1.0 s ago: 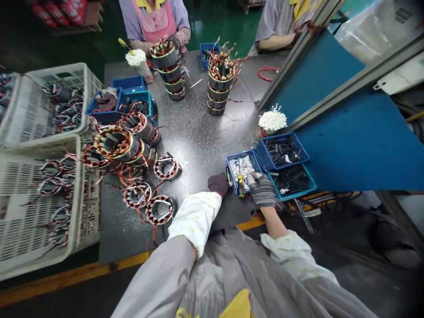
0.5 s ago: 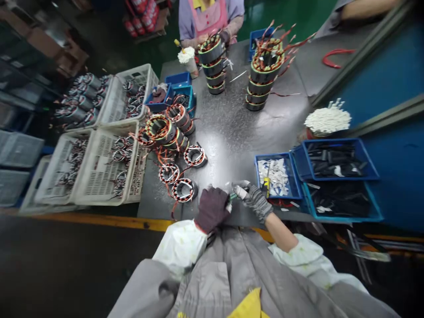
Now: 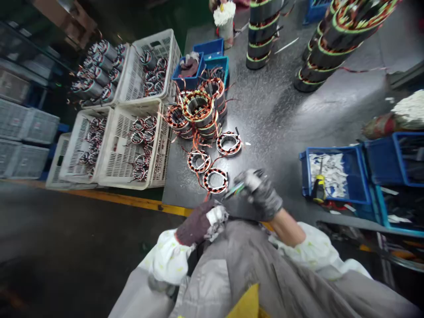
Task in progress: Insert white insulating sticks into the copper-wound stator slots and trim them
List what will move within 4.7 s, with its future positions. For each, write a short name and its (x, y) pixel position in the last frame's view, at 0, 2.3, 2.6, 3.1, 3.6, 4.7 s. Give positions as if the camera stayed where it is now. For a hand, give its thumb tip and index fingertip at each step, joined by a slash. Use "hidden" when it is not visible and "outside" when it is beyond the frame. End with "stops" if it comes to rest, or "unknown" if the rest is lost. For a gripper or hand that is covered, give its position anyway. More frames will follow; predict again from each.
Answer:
black and green marker: (235, 190) (234, 140) (204, 157) (201, 163) (216, 164) (271, 172)
left hand: (222, 210)/(220, 216) (188, 168)/(185, 164) stops
right hand: (245, 170)/(241, 180) (238, 140)/(235, 141) (204, 160)/(204, 159) (200, 163)/(201, 163) (223, 156)/(224, 162) (265, 186)/(265, 177)

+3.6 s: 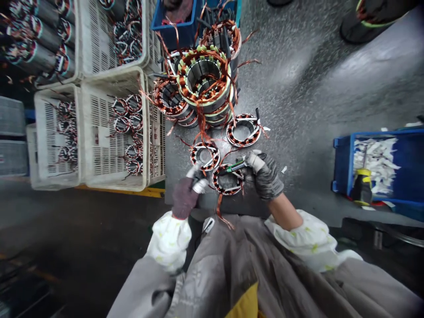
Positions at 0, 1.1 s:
black and green marker: (234, 167) (299, 168)
right hand: (245, 157)/(245, 163) (291, 185)/(290, 172)

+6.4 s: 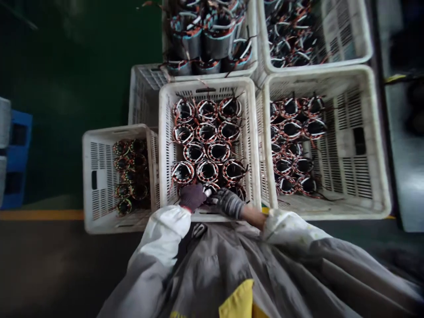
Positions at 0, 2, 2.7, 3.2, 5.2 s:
left hand: (212, 190)/(204, 187) outside outside outside outside
right hand: (218, 199)/(216, 194) outside outside outside unknown

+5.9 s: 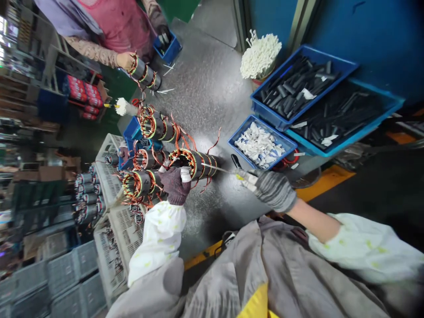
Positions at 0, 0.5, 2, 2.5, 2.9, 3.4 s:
yellow and black screwdriver: (241, 178) (235, 184) (243, 174) (216, 170) (236, 180) (235, 177)
left hand: (184, 171)/(189, 172) (184, 168)/(188, 173) (183, 165)/(185, 171) stops
right hand: (238, 183)/(233, 175) (233, 187)/(227, 184) (244, 178)/(240, 169) (218, 169)/(215, 169) (239, 185)/(238, 175) (236, 183)/(234, 174)

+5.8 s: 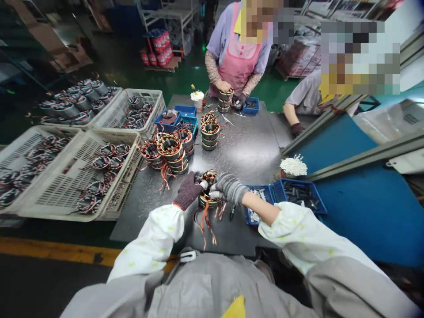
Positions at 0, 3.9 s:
left hand: (205, 183)/(200, 176) (216, 186)/(218, 177)
right hand: (209, 197)/(213, 194) (244, 185)/(240, 184)

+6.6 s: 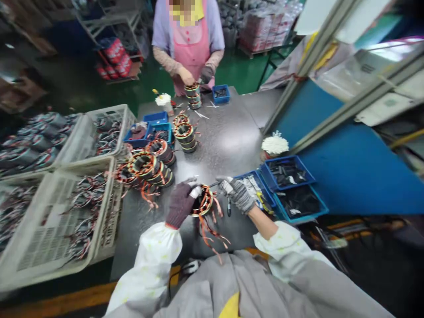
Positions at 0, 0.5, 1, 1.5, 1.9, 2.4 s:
black insulating sleeve: hidden hidden hidden (234, 189) (222, 193) (218, 193)

